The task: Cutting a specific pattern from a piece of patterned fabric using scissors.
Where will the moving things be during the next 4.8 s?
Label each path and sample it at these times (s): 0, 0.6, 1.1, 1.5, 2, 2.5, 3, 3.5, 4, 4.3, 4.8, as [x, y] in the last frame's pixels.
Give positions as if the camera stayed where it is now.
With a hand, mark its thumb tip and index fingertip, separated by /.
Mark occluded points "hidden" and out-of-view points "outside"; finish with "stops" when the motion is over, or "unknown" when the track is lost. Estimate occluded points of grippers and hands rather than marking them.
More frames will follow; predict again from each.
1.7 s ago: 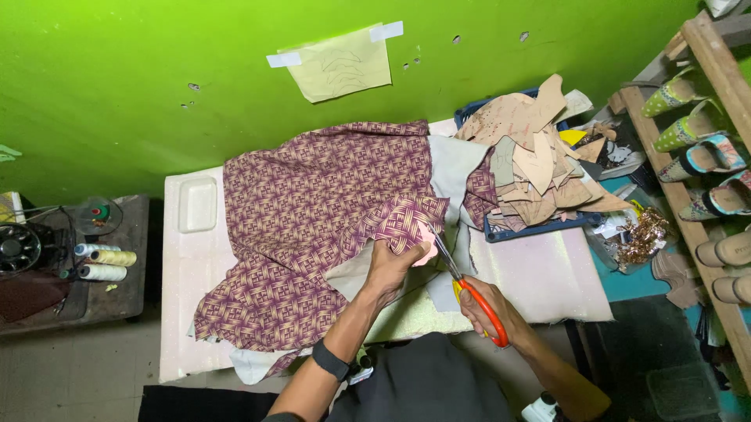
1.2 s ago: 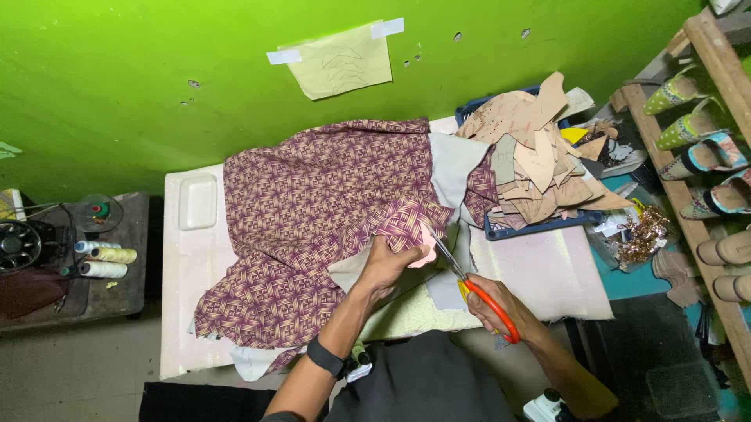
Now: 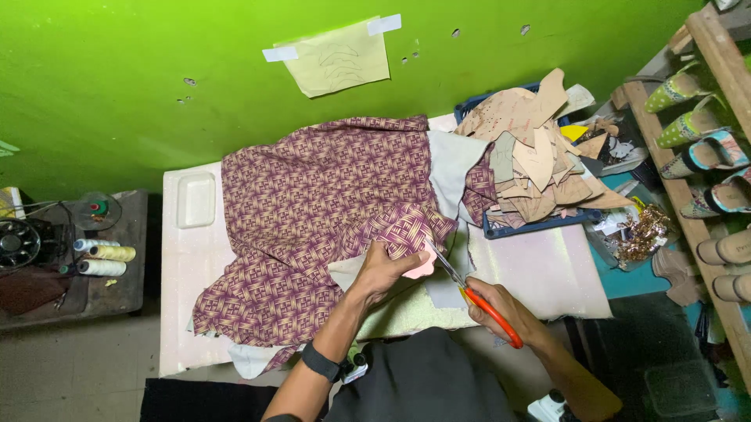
pink scalloped template: [424, 265] [422, 259] [427, 263] [428, 263] [431, 259] [431, 258] [428, 258] [427, 263] [422, 268] [416, 272] [411, 274]
left hand: [424, 254]/[417, 240] [421, 249]/[418, 237] [425, 252]/[424, 242] [427, 253]/[423, 240] [429, 249]/[425, 237] [428, 248]/[423, 235] [428, 249]/[421, 235] [426, 252]/[418, 236] [424, 259]/[415, 242] [420, 264]/[414, 247] [413, 265]/[411, 245]
right hand: [465, 310]/[476, 307] [465, 307]/[468, 299] [461, 302]/[463, 302] [461, 299]/[460, 302] [465, 297]/[459, 298] [465, 295]/[457, 297] [462, 291]/[461, 299] [466, 293]/[467, 304] [463, 298]/[475, 309] [463, 302]/[478, 313] [461, 307]/[466, 314]

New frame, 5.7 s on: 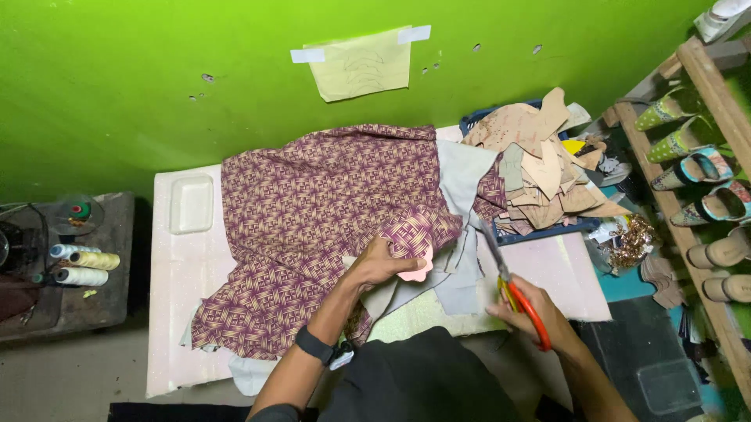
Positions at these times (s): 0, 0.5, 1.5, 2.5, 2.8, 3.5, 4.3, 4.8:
orange-handled scissors: [507, 279] [466, 224] [465, 215] [513, 216] [527, 207] [550, 183] [525, 200] [519, 198]
purple patterned fabric: [326, 232] [326, 224] [345, 228] [362, 230] [360, 227] stops
pink scalloped template: [420, 270] [438, 264] [470, 271] [496, 247] [486, 220] [516, 203] [495, 215] [485, 212]
left hand: [422, 262]/[417, 242] [437, 258]/[422, 260] [438, 266]/[436, 276] [477, 244]/[472, 243] [462, 221]/[459, 220] [495, 226]/[467, 215] [486, 225]/[483, 218] [485, 217]/[481, 214]
right hand: [488, 306]/[502, 305] [444, 246]/[456, 240] [462, 247]/[468, 234] [494, 249]/[507, 235] [500, 227]/[514, 217] [532, 202]/[547, 189] [504, 222]/[522, 211] [495, 220]/[513, 211]

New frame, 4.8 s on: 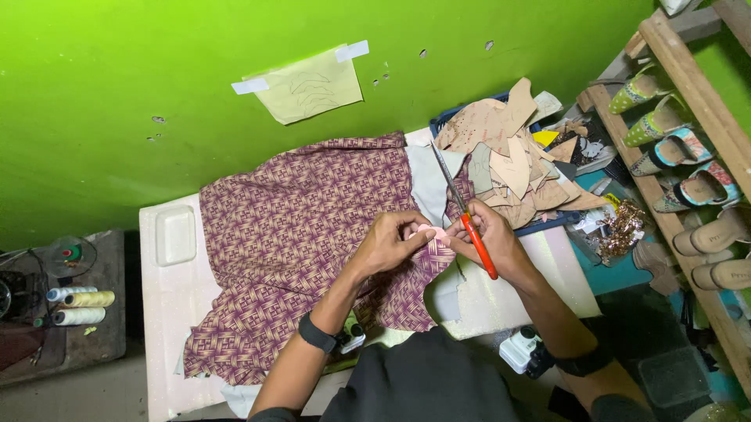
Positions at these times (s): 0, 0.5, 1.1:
orange-handled scissors: [466, 216] [471, 217] [479, 224]

